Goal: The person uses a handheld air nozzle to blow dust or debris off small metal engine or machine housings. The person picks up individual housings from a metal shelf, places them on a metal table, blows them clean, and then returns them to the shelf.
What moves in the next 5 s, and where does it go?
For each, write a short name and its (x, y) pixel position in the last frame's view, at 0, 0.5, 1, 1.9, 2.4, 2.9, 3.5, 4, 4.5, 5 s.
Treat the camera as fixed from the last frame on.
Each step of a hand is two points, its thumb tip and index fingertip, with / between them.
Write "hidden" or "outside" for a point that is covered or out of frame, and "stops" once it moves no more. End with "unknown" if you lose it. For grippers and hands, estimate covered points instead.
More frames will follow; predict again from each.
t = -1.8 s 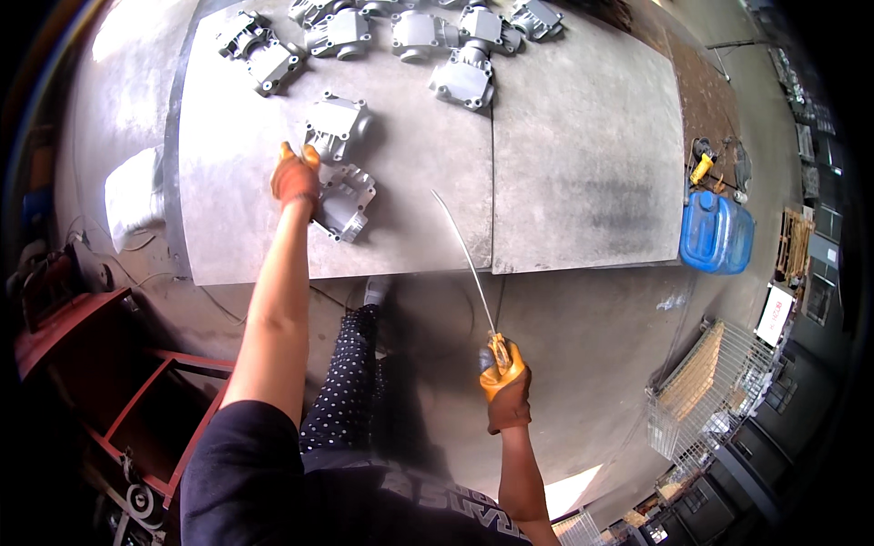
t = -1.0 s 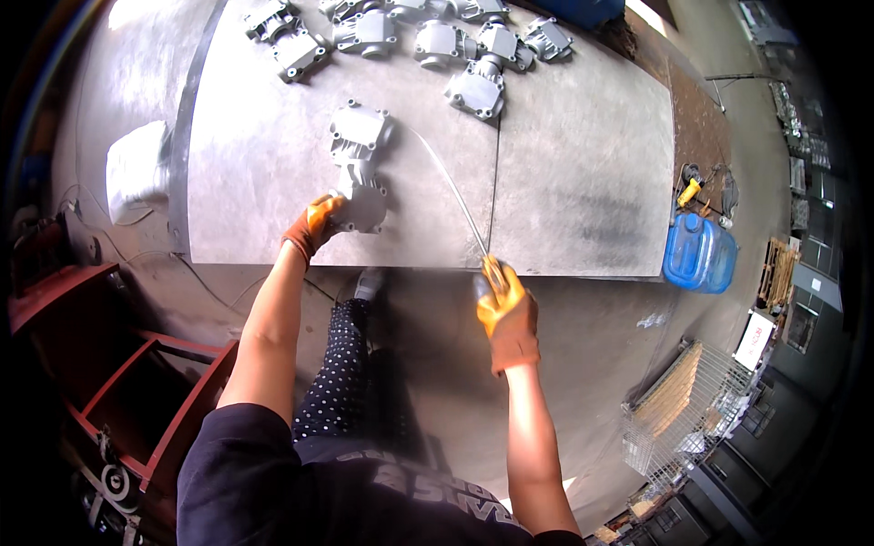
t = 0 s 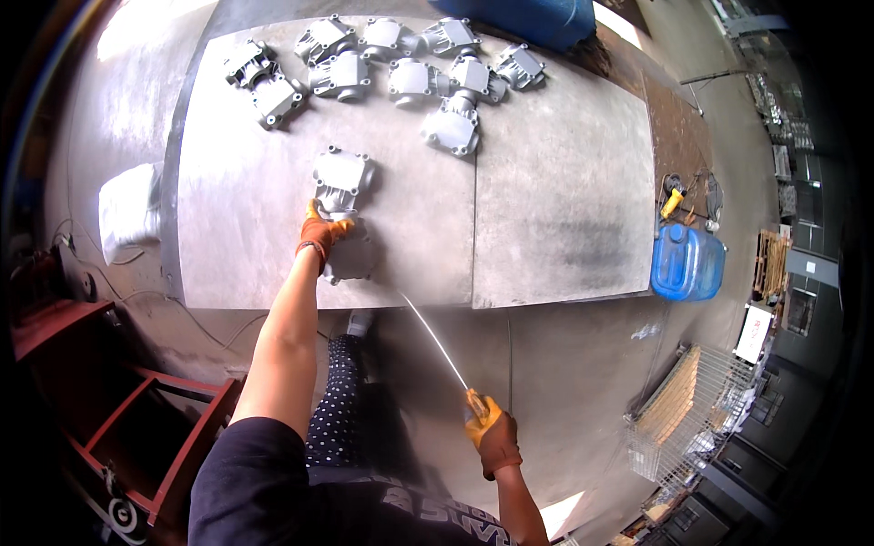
air blow gun with long nozzle: (468, 390) (458, 408) (468, 274) (385, 406) outside hidden hidden hidden outside hidden
silver metal housing: (350, 251) (371, 125) (352, 107) hidden hidden hidden hidden hidden hidden hidden
left hand: (353, 221)/(324, 204) (374, 103)/(368, 91) (319, 75)/(303, 69) (285, 479)/(278, 470) (232, 541)/(225, 538) outside outside unknown
right hand: (469, 415)/(475, 399) (451, 436)/(457, 414) (457, 302)/(463, 285) (408, 428)/(396, 404) outside unknown

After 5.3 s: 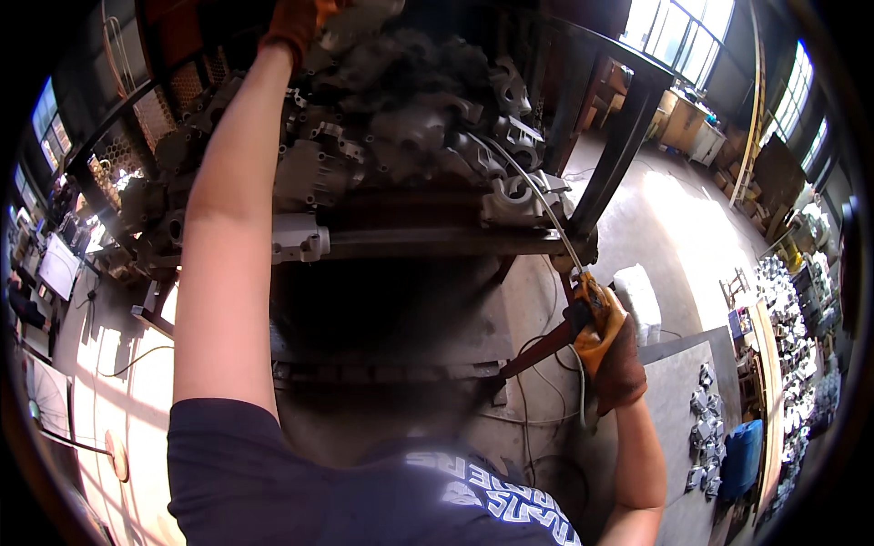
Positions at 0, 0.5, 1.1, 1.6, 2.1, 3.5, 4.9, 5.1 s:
air blow gun with long nozzle: (584, 273) (539, 197) (528, 189) (518, 225) (469, 107) (508, 177) (632, 334) (676, 458)
silver metal housing: (358, 16) (377, 156) (382, 158) (387, 155) (383, 154) (374, 155) (369, 30) outside
silver metal housing: (407, 136) (377, 90) (377, 90) (377, 90) (377, 90) (377, 90) (365, 90) (436, 104)
left hand: (334, 0)/outside (345, 164)/(348, 126) (341, 172)/(351, 133) (340, 166)/(357, 142) (340, 166)/(359, 144) (347, 165)/(356, 142) (360, 51)/(363, 37) outside
right hand: (578, 315)/(579, 295) (550, 244)/(552, 220) (539, 231)/(537, 211) (534, 259)/(534, 224) (474, 152)/(491, 141) (530, 216)/(529, 189) (622, 387)/(637, 360) (661, 487)/(678, 466)

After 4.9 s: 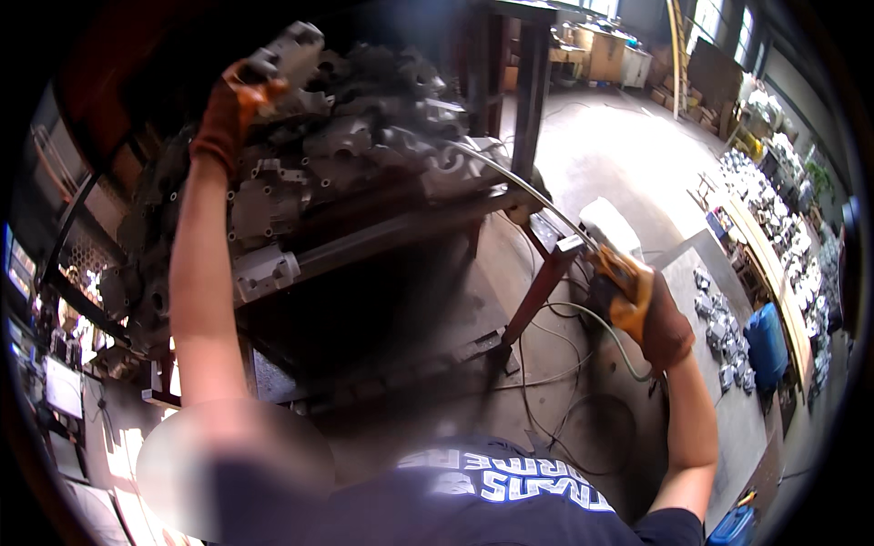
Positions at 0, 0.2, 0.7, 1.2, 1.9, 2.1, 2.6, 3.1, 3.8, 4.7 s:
air blow gun with long nozzle: (597, 248) (689, 353) hidden hidden (698, 514) (705, 495) (716, 453) (716, 438) (704, 451) (721, 437)
silver metal housing: (281, 63) (327, 3) (651, 159) (724, 340) (706, 383) (701, 408) (709, 415) stops
silver metal housing: (294, 116) (356, 107) (640, 265) (695, 370) (706, 363) (704, 381) stops
left hand: (279, 84)/(278, 70) (299, 8)/outside (659, 181)/(653, 173) (735, 335)/(732, 335) (693, 398)/(694, 388) (687, 423)/(688, 418) (676, 428)/(682, 416) (591, 359)/(588, 352) (589, 381)/(585, 377) (590, 383)/(589, 377)
right hand: (605, 299)/(610, 271) (685, 385)/(695, 361) unknown

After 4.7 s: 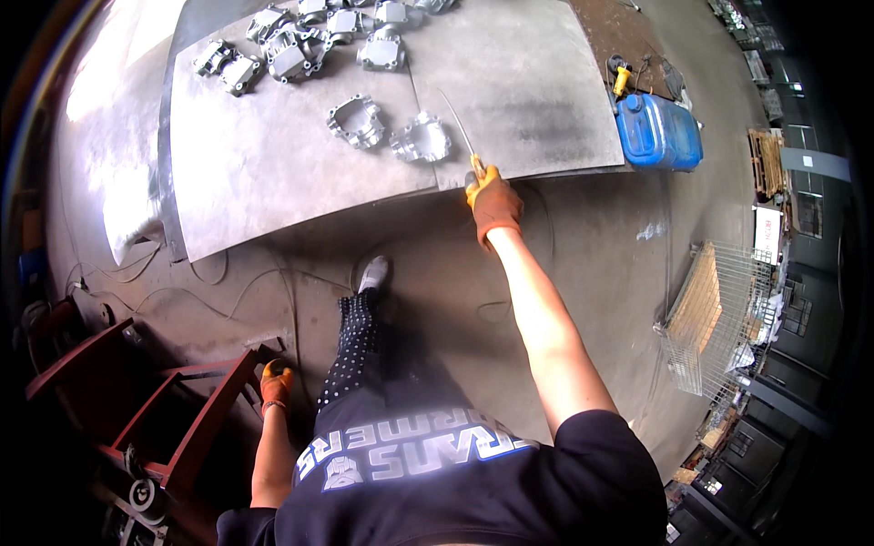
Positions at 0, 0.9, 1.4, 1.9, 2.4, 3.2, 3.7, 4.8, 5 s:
air blow gun with long nozzle: (474, 157) (436, 157) (416, 137) (388, 135) (417, 168) (496, 276) (507, 287) (476, 205) (471, 202)
silver metal housing: (422, 139) (422, 139) (422, 139) (422, 139) (422, 139) (422, 139) (431, 124) (346, 125) (346, 125)
silver metal housing: (358, 121) (358, 121) (358, 121) (358, 121) (358, 121) (358, 121) (358, 121) (297, 126) (292, 141)
left hand: (286, 369)/(280, 360) (289, 370)/(285, 364) (292, 377)/(287, 372) (295, 382)/(291, 377) (296, 372)/(291, 366) (407, 181)/(409, 153) (429, 141)/(427, 140) (311, 136)/(306, 133) (298, 153)/(293, 154)
right hand: (472, 179)/(485, 181) (439, 187)/(453, 178) (420, 163)/(434, 154) (394, 154)/(408, 149) (420, 182)/(435, 178) (495, 299)/(501, 285) (498, 303)/(505, 294) (477, 229)/(480, 216) (470, 223)/(472, 212)

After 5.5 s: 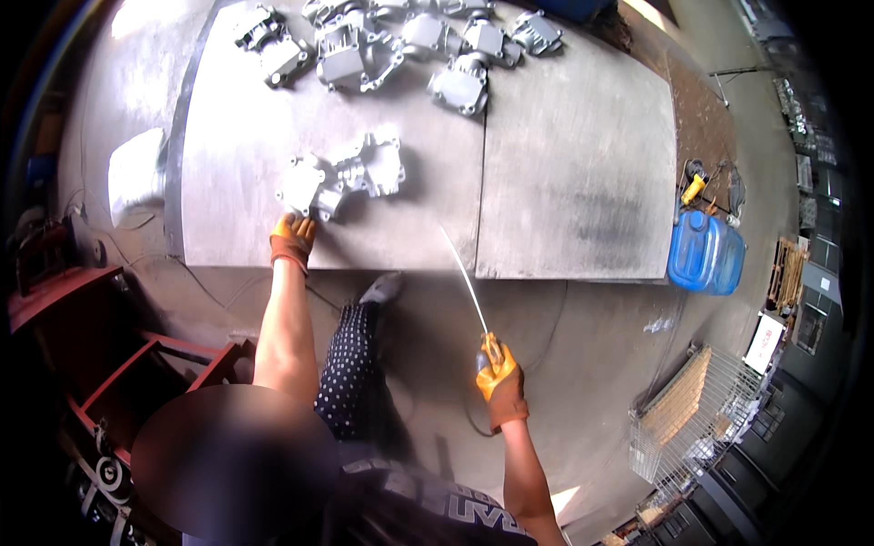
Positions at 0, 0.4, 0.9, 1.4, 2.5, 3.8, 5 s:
air blow gun with long nozzle: (488, 334) (488, 344) (490, 345) (499, 353) (403, 282) (491, 394) (511, 376)
silver metal housing: (374, 167) (375, 159) (396, 155) (419, 197) stops
silver metal housing: (311, 187) (327, 185) (327, 185) (327, 185) (327, 185) (336, 189) (451, 46)
left hand: (289, 213)/(287, 212) (395, 193)/(377, 154) (384, 177)/(385, 165) (393, 177)/(395, 160) (276, 397)/(270, 389) (372, 204)/(377, 196) (319, 192)/(310, 179)
right hand: (481, 360)/(486, 343) (481, 368)/(486, 354) (480, 368)/(488, 353) (488, 378)/(497, 359) (410, 290)/(428, 285) (475, 413)/(486, 399) (497, 396)/(506, 379)

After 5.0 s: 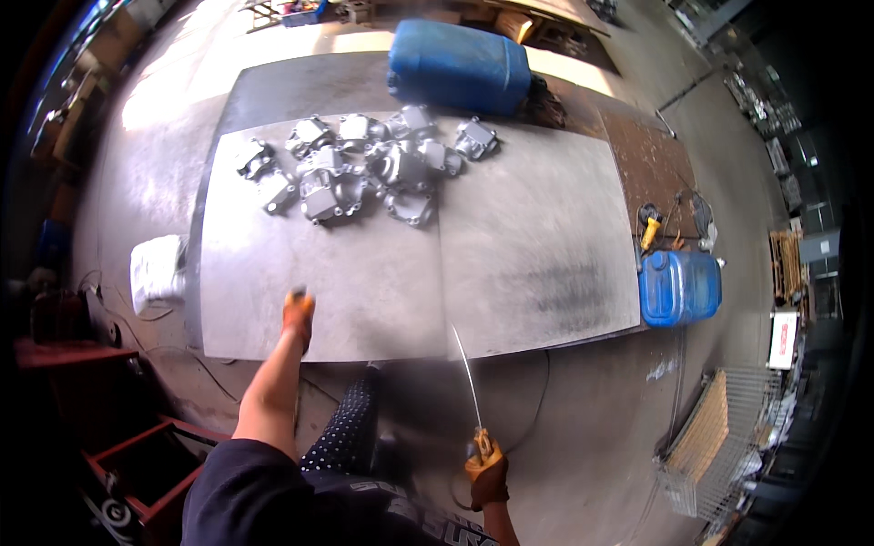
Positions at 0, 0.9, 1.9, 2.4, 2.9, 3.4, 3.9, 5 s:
air blow gun with long nozzle: (481, 430) (337, 460) (307, 504) (289, 527) (294, 524) (297, 513) (301, 520) outside
left hand: (310, 298)/(302, 288) outside unknown
right hand: (470, 448)/(477, 434) (359, 472)/(349, 457) (327, 518)/(307, 499) (301, 537)/(291, 522) (305, 531)/(296, 522) (310, 523)/(302, 513) (317, 529)/(306, 520) outside

